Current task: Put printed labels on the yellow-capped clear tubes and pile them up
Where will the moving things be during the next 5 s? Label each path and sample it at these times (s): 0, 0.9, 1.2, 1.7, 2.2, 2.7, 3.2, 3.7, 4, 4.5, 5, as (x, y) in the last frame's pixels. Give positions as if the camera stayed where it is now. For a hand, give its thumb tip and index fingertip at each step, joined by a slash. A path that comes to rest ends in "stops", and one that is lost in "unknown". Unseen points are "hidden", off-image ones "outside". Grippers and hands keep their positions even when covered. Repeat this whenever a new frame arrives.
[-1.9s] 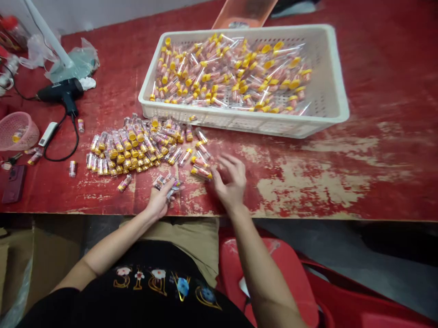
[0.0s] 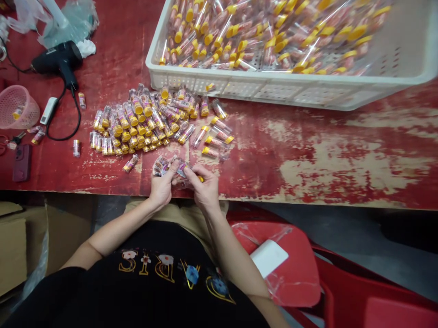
bunch of printed labels: (167, 169) (166, 168) (166, 167) (155, 172) (111, 175) (97, 168) (139, 172) (152, 170) (156, 172) (154, 171) (158, 171)
yellow-capped clear tube: (194, 174) (196, 176) (190, 174) (177, 175) (104, 131) hidden hidden hidden hidden hidden hidden
yellow-capped clear tube: (211, 152) (211, 152) (211, 152) (211, 152) (211, 152) (188, 161) (169, 168) (201, 169) (201, 169) (189, 190) (194, 192)
left hand: (183, 161)/(174, 166) (189, 168)/(180, 170) (192, 175)/(181, 171) (182, 181)/(176, 164) (109, 163)/(117, 158) (99, 156)/(101, 157) (156, 163)/(151, 164) (166, 157)/(162, 164) (173, 161)/(167, 166) (171, 159)/(163, 169) (176, 159)/(173, 164)
right hand: (186, 169)/(188, 176) (205, 189)/(202, 169) (200, 190)/(199, 176) (189, 189)/(186, 179) (113, 135)/(110, 135) (173, 153)/(170, 148) (159, 167)/(164, 169) (204, 168)/(207, 155) (204, 171)/(214, 154) (196, 167)/(190, 173) (196, 175)/(190, 174)

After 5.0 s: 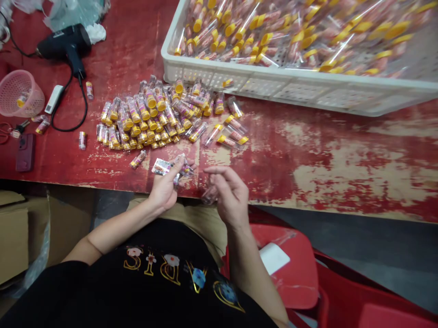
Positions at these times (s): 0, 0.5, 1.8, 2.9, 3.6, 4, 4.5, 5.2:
bunch of printed labels: (168, 169) (169, 171) (170, 170) (174, 178) (151, 171) (119, 173) (114, 169) (166, 168)
yellow-capped clear tube: (210, 193) (206, 188) (208, 182) (198, 177) (170, 166) (128, 120) hidden hidden
yellow-capped clear tube: (228, 142) (228, 142) (228, 142) (228, 142) (228, 142) (228, 142) (217, 150) (198, 165)
left hand: (190, 158)/(184, 162) (189, 159)/(181, 165) (192, 160)/(186, 161) (205, 185)/(198, 179) (175, 172)/(165, 150) (122, 161)/(123, 153) (121, 157)/(124, 160) (177, 157)/(177, 163)
right hand: (210, 175)/(203, 174) (201, 172)/(199, 179) (219, 193)/(222, 178) (210, 189)/(212, 178) (182, 175)/(178, 166) (127, 125)/(124, 124) (194, 143)/(188, 136) (184, 164)/(184, 163)

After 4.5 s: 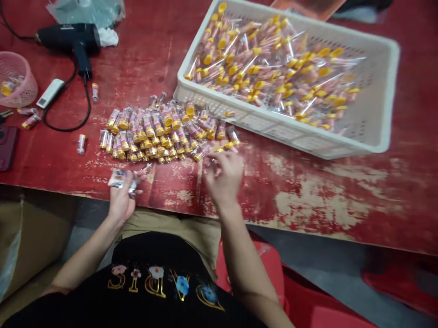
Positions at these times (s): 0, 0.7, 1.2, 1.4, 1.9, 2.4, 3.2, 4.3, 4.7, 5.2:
bunch of printed labels: (123, 180) (181, 185) (197, 184) (203, 183) (193, 183) (199, 189) (195, 192) (148, 178) (165, 178) (181, 182)
yellow-capped clear tube: (224, 171) (213, 185) (243, 184) (244, 190) (266, 198) (248, 200) (219, 195) (196, 117) hidden hidden
left hand: (134, 169)/(132, 171) (196, 176)/(189, 180) unknown
right hand: (205, 162)/(199, 154) (199, 183)/(197, 181) (231, 176)/(227, 176) (230, 183)/(230, 177) (276, 196)/(264, 179) (246, 206)/(263, 194) (223, 208)/(230, 198) (202, 123)/(202, 120) (184, 171)/(185, 169) (222, 169)/(219, 171)

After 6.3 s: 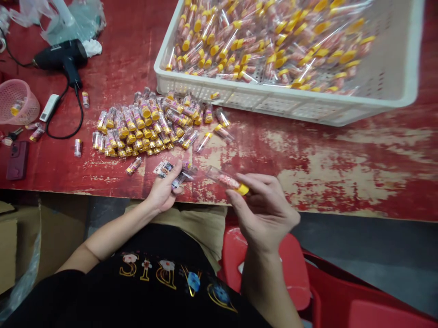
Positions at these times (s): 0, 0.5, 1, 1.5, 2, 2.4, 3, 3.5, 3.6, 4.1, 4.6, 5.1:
bunch of printed labels: (169, 173) (174, 173) (181, 167) (179, 174) (175, 174) (169, 171) (159, 164) (155, 166) (151, 169) (179, 157) (218, 173) (190, 173)
yellow-capped clear tube: (229, 181) (216, 184) (211, 176) (205, 176) (200, 173) (191, 170) (178, 161) (173, 112) (165, 112) hidden hidden hidden
yellow-capped clear tube: (223, 132) (223, 132) (223, 132) (223, 132) (223, 132) (223, 132) (223, 132) (223, 132) (223, 132) (317, 124) (275, 156) (235, 185)
left hand: (186, 162)/(181, 170) (189, 164)/(179, 171) (205, 172)/(189, 169) (215, 186)/(201, 169) (209, 186)/(196, 159) (202, 183)/(188, 150) (188, 171)/(178, 151) (165, 156)/(170, 150) (161, 158)/(166, 154) (191, 151)/(191, 149) (237, 169)/(225, 165) (211, 168)/(198, 170)
right hand: (224, 192)/(236, 176) (217, 196)/(222, 178) (215, 191)/(216, 169) (217, 187)/(218, 178) (211, 184)/(214, 177) (203, 180)/(205, 174) (190, 169)/(190, 165) (177, 119)/(175, 116) (183, 117)/(180, 111) (319, 127)/(325, 116) unknown

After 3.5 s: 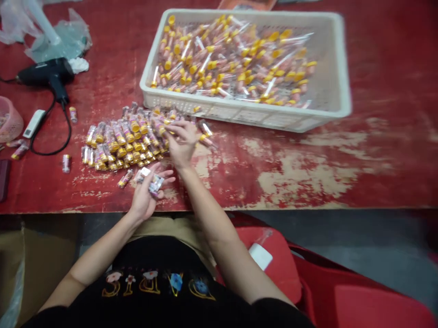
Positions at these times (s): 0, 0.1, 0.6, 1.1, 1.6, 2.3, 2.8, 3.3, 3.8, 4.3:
bunch of printed labels: (149, 179) (146, 183) (171, 169) (209, 184) (183, 185) (185, 180) (178, 182) (183, 184) (184, 182) (193, 186)
yellow-capped clear tube: (208, 142) (208, 142) (289, 136) (258, 165) (226, 194) (240, 191) (233, 189) (232, 195) (230, 198) (256, 199)
left hand: (159, 169)/(162, 163) (155, 171)/(159, 166) (182, 163)/(182, 161) (226, 180)/(215, 175) (202, 180)/(190, 181) (204, 175)/(188, 179) (197, 173)/(182, 182) (199, 178)/(186, 184) (208, 179)/(193, 179) (217, 183)/(199, 184)
right hand: (167, 133)/(165, 131) (172, 132)/(169, 126) (288, 138)/(291, 129) unknown

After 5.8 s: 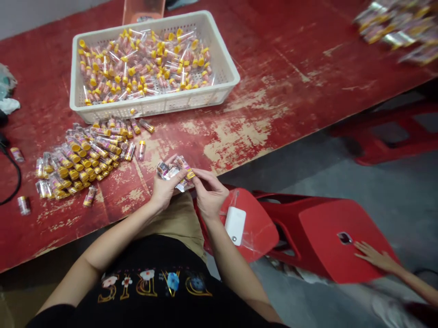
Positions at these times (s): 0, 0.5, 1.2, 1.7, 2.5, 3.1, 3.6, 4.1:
bunch of printed labels: (170, 173) (167, 170) (114, 178) (115, 185) (127, 183) (124, 184) (124, 188) (121, 187)
yellow-capped clear tube: (184, 169) (181, 166) (121, 136) hidden hidden hidden hidden hidden
yellow-capped clear tube: (141, 150) (141, 150) (142, 156) (143, 160) (162, 167) (151, 184) (147, 188) (151, 193)
left hand: (188, 171)/(178, 157) (184, 168)/(175, 155) (122, 167)/(119, 161) (121, 174)/(120, 169) (137, 174)/(135, 182) (134, 173)/(132, 181) (140, 180)/(138, 187) (137, 182)/(136, 190)
right hand: (194, 176)/(193, 171) (199, 178)/(189, 169) (124, 140)/(126, 133) (144, 165)/(143, 161) (156, 171)/(152, 169) (153, 189)/(150, 180) (159, 193)/(152, 184) (159, 200)/(155, 187)

